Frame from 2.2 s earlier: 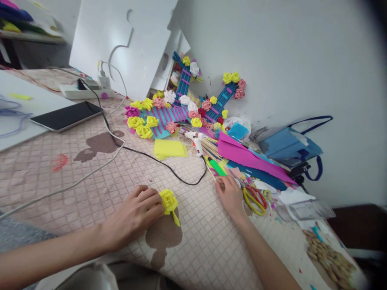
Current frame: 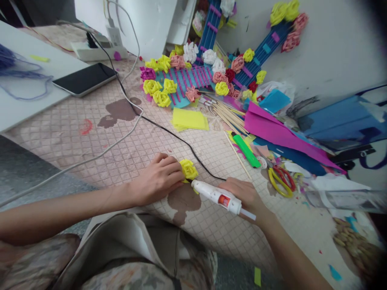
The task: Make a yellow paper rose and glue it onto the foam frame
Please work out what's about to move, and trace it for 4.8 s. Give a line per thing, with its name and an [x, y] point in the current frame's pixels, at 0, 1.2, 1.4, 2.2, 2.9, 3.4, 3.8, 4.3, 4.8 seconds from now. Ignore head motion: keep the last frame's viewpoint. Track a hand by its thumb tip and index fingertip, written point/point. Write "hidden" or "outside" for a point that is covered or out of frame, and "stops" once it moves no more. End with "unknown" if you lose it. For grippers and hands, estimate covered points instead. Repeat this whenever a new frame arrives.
white hot glue gun: [218, 197] [226, 195] [232, 190] [228, 110] [222, 112] stops
left hand: [184, 180]/[181, 182] [186, 177]/[183, 178] [185, 175]/[182, 175] [181, 171]/[181, 173] [180, 172]/[181, 173] [181, 172]/[181, 173] stops
right hand: [222, 198]/[217, 192] [227, 204]/[222, 194] [230, 199]/[228, 190] [222, 117]/[223, 115] [220, 121]/[221, 117] [217, 122]/[217, 119] [220, 121]/[222, 117] [224, 129]/[233, 114] [191, 179]/[194, 153]

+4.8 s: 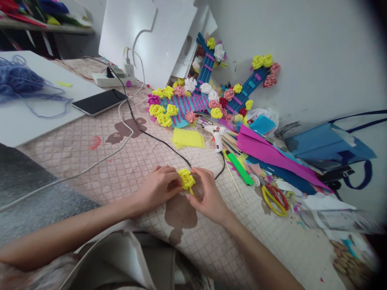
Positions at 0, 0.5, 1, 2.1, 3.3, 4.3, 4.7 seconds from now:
yellow paper rose: [186, 179] [186, 178] [185, 178] [185, 178] [184, 177] [187, 177] [201, 179]
left hand: [182, 187]/[179, 188] [181, 187]/[179, 185] [178, 185]/[184, 172] [178, 184]/[185, 170] [177, 182]/[184, 169] [179, 181]/[189, 168] [193, 175]/[207, 161]
right hand: [189, 195]/[192, 169] [189, 189]/[190, 167] [189, 189]/[190, 168] [187, 188]/[188, 168] [187, 187]/[188, 168] [206, 182]/[207, 166] [242, 169]/[243, 160]

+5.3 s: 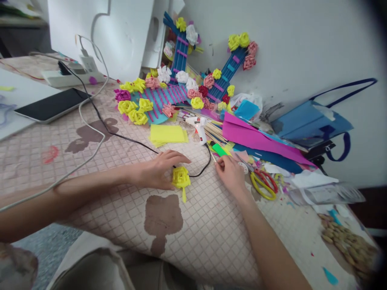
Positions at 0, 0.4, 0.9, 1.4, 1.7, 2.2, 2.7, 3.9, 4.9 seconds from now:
yellow paper rose: [181, 177] [181, 177] [176, 179] [173, 181] [173, 181] [173, 182] [172, 182] [173, 183] [175, 185]
thin wooden skewer: [217, 164] [226, 163] [194, 191] [193, 200] [196, 201] [192, 201] [187, 202] [182, 201] [188, 201]
left hand: [176, 187]/[191, 164] [178, 184]/[190, 167] [171, 184]/[188, 168] [168, 187]/[187, 173] [168, 186]/[186, 173] [170, 195]/[174, 191] [169, 203]/[168, 207] [172, 201]/[168, 205] [175, 202]/[172, 201]
right hand: [217, 164]/[218, 165] [230, 168]/[230, 168] [200, 194]/[192, 191] [190, 203]/[185, 201] [189, 203]/[188, 205] [188, 203]/[186, 206] [181, 207]/[178, 204] [181, 206]/[174, 205] [181, 201]/[179, 201]

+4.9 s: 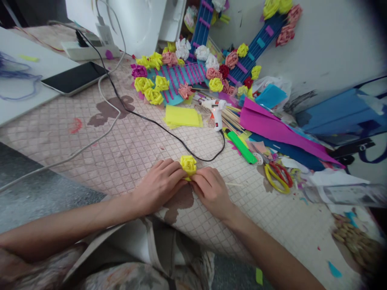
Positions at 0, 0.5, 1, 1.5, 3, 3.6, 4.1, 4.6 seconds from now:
white hot glue gun: [216, 109] [216, 109] [216, 109] [216, 109] [227, 104] [231, 179] [224, 181] [222, 181]
thin wooden skewer: [203, 180] [202, 180] [205, 179] [242, 174] [227, 144] stops
right hand: [193, 181]/[191, 181] [194, 181]/[191, 180] [201, 184]/[200, 175] [244, 180]/[242, 175] [219, 117]/[220, 121] [228, 190]/[235, 191] [224, 190]/[234, 191] [224, 190]/[234, 192]

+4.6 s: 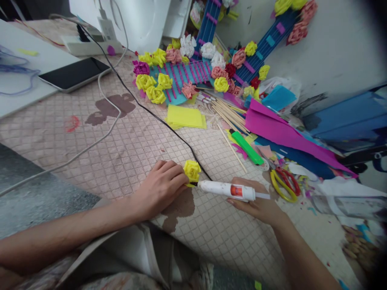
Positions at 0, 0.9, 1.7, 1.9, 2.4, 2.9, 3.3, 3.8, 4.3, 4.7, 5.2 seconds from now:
white hot glue gun: [227, 189] [243, 178] [222, 108] stops
left hand: [190, 185]/[186, 185] [188, 179]/[186, 179] [186, 178]/[187, 179] [187, 178]/[187, 179] [188, 178]/[187, 178] [190, 178]/[187, 177] [187, 175]/[187, 171] [187, 174]/[190, 165] [186, 172]/[191, 164] [187, 173]/[191, 164] [190, 177]/[200, 151]
right hand: [228, 198]/[239, 201] [238, 189]/[238, 186] [219, 117]/[220, 115] [222, 120]/[222, 118] [228, 130]/[234, 118] [199, 177]/[204, 152] [198, 175]/[201, 154] [198, 175]/[200, 155] [199, 175]/[199, 155] [195, 176]/[198, 156] [194, 176]/[199, 156]

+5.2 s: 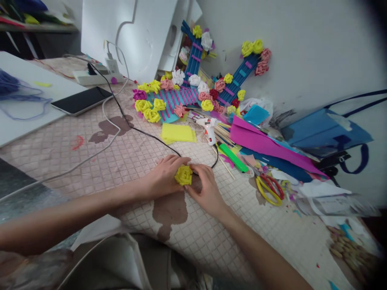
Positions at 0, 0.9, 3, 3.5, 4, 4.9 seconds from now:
yellow paper rose: [184, 175] [184, 175] [171, 117] [170, 113] [193, 144] [194, 152]
left hand: [183, 186]/[191, 162] [183, 184]/[192, 164] [163, 116]/[185, 114] [163, 114]/[182, 109] [191, 152]/[203, 132] [190, 160]/[201, 134]

